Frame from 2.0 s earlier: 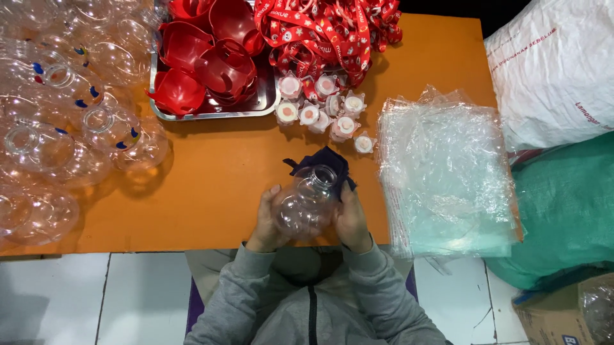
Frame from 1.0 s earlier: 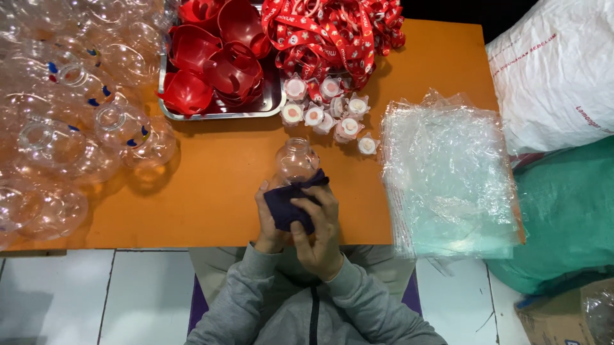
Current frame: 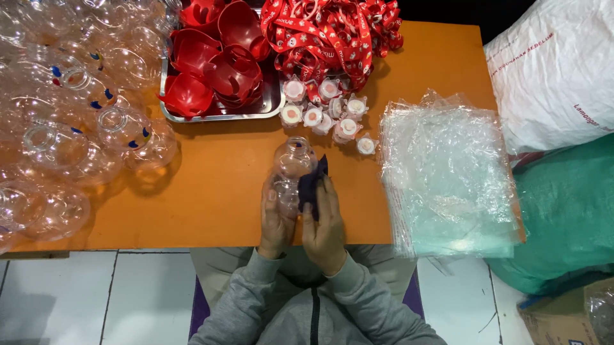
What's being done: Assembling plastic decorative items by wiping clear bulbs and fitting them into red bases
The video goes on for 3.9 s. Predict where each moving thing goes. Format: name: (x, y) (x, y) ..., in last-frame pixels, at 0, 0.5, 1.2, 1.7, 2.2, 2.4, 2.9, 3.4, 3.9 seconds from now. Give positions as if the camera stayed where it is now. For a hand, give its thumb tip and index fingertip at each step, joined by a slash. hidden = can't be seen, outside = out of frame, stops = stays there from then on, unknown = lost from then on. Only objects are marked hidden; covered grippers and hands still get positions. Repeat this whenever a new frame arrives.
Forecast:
clear snowman-shaped plastic bulb: (292, 178) (284, 173) (279, 172) (293, 177) (288, 186) (286, 182) (287, 184) (295, 189) (311, 188)
dark navy wiping cloth: (313, 187) (301, 190) (302, 186) (320, 183) (335, 173) (344, 168) (300, 202) (324, 192) (342, 192)
left hand: (270, 190)/(276, 169) (257, 184)/(281, 163) (261, 188)/(268, 167) (263, 183)/(283, 167) (257, 187)/(281, 171) (257, 186)/(283, 171) (263, 180)/(290, 168) (276, 188)/(296, 176) (279, 187)/(295, 183)
right hand: (308, 206)/(316, 181) (300, 214)/(301, 188) (287, 212)/(300, 180) (300, 209)/(321, 173) (350, 181)/(335, 166) (357, 183)/(351, 163) (295, 227)/(295, 205) (314, 209)/(313, 185) (307, 221)/(329, 178)

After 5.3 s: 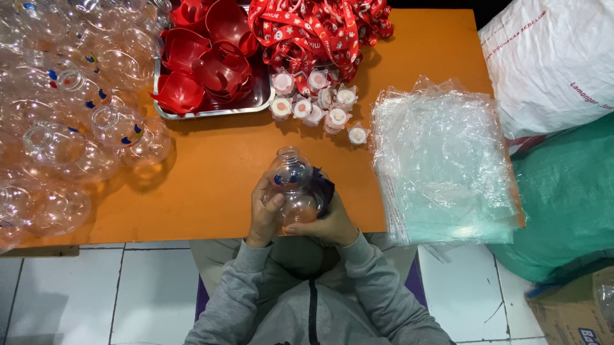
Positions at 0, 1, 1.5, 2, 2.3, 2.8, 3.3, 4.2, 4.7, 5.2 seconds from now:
clear snowman-shaped plastic bulb: (294, 191) (295, 193) (287, 181) (270, 174) (280, 184) (277, 175) (286, 185) (281, 182) stops
dark navy wiping cloth: (320, 190) (321, 189) (301, 199) (291, 200) (298, 180) (288, 193) (313, 183) (307, 187) (309, 181) (315, 189)
left hand: (281, 193)/(284, 175) (286, 200)/(281, 162) (278, 185)/(281, 173) (256, 176)/(271, 161) (260, 184)/(275, 166) (267, 180)/(272, 171) (275, 181)/(270, 160) (284, 194)/(262, 164) (288, 197)/(261, 166) (267, 187)/(248, 161)
right hand: (283, 231)/(295, 188) (297, 232)/(306, 187) (286, 221)/(298, 205) (266, 237)/(290, 193) (275, 228)/(292, 172) (273, 224)/(287, 199) (299, 206)/(313, 177) (307, 197)/(308, 182) (300, 200)/(309, 176) (319, 203)/(321, 183)

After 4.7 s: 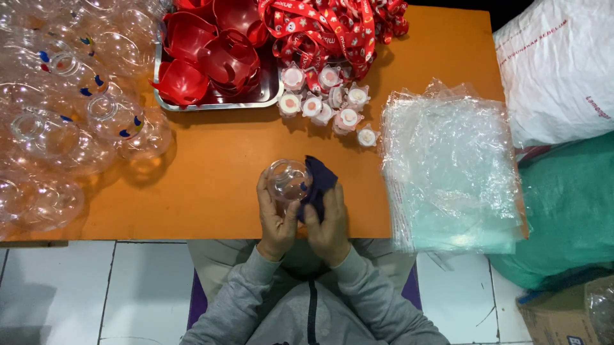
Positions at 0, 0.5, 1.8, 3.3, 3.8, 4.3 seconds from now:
clear snowman-shaped plastic bulb: (290, 187) (285, 186) (290, 186) (312, 194) (298, 203) (300, 198)
dark navy wiping cloth: (318, 185) (323, 194) (311, 177) (340, 193) (333, 203) (333, 193)
left hand: (297, 203)/(269, 168) (276, 191)/(256, 162) (282, 197)/(264, 166) (318, 222)/(290, 180) (292, 224)/(289, 181) (286, 198)/(305, 197)
right hand: (307, 205)/(318, 180) (327, 209)/(329, 188) (315, 184)/(307, 168) (323, 209)/(324, 179) (329, 226)/(327, 190) (331, 205)/(331, 172)

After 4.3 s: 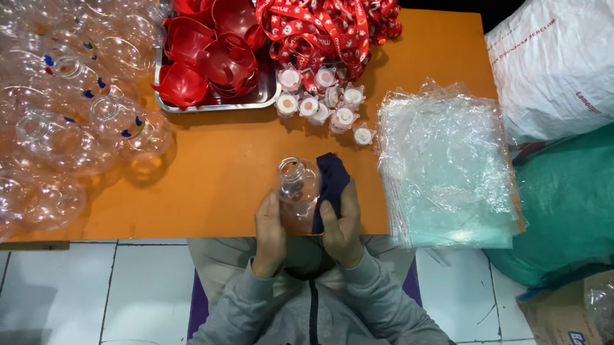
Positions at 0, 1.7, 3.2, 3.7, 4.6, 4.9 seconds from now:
clear snowman-shaped plastic bulb: (298, 193) (332, 185) (311, 181) (303, 167) (312, 174) (315, 188)
dark navy wiping cloth: (330, 187) (329, 198) (333, 193) (318, 188) (325, 173) (327, 162)
right hand: (328, 198)/(328, 166) (372, 186)/(355, 173) (309, 196)/(311, 176) (287, 226)/(308, 183) (303, 213)/(305, 178) (299, 188)/(312, 180)

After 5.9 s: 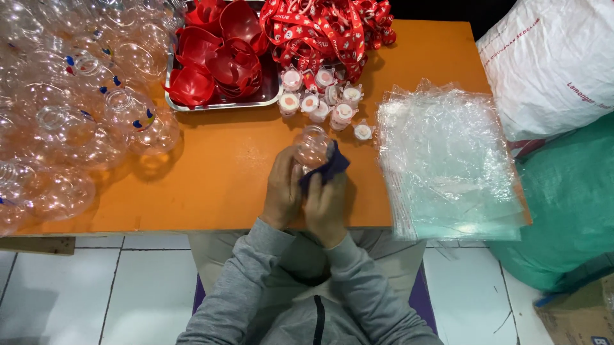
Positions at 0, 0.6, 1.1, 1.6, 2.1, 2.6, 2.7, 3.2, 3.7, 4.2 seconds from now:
clear snowman-shaped plastic bulb: (312, 161) (311, 158) (291, 138) (289, 139) (283, 132) (285, 131) (279, 131) (286, 135) (295, 150) (291, 157)
dark navy wiping cloth: (328, 168) (332, 150) (300, 163) (314, 161) (303, 168) (307, 165) (302, 167) (312, 163) (323, 166) (319, 168)
left hand: (298, 168)/(303, 149) (324, 179)/(317, 154) (298, 136)/(292, 126) (281, 129)/(292, 118) (277, 130)/(279, 119) (280, 125)/(285, 118) (271, 120)/(279, 114) (281, 130)/(288, 117) (292, 152)/(290, 127) (299, 162)/(298, 129)
right hand: (321, 175)/(332, 162) (334, 143)/(314, 155) (277, 183)/(292, 155) (303, 173)/(302, 153) (291, 175)/(291, 182) (288, 180)/(293, 190) (283, 180)/(290, 186) (287, 175)/(293, 183) (305, 173)/(303, 182) (310, 172)/(299, 167)

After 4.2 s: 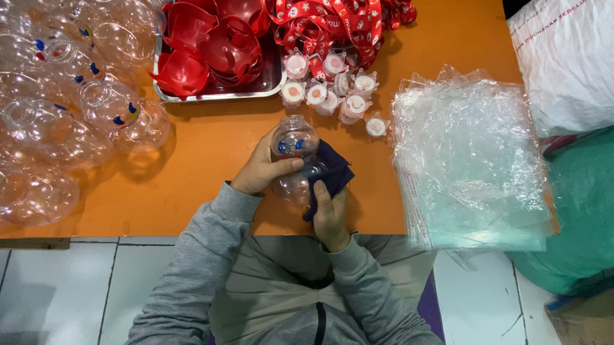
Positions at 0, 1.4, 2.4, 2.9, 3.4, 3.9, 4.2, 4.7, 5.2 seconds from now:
clear snowman-shaped plastic bulb: (296, 160) (298, 155) (294, 165) (297, 172) (291, 172) (294, 157) (288, 160) (286, 153) (286, 147)
dark navy wiping cloth: (328, 175) (321, 173) (337, 180) (344, 168) (341, 159) (323, 163) (323, 156) (321, 151) (304, 147)
left hand: (305, 167)/(305, 127) (309, 158)/(301, 124) (294, 165)/(302, 136) (294, 166)/(306, 141) (286, 164)/(303, 142) (295, 149)/(299, 117) (288, 153)/(294, 121) (286, 145)/(290, 108) (281, 129)/(282, 108)
right hand: (318, 180)/(305, 173) (294, 188)/(314, 158) (367, 166)/(342, 154) (342, 172)/(340, 159) (320, 165)/(329, 147) (319, 171)/(316, 162) (311, 172)/(307, 153) (324, 160)/(312, 148) (273, 175)/(303, 141)

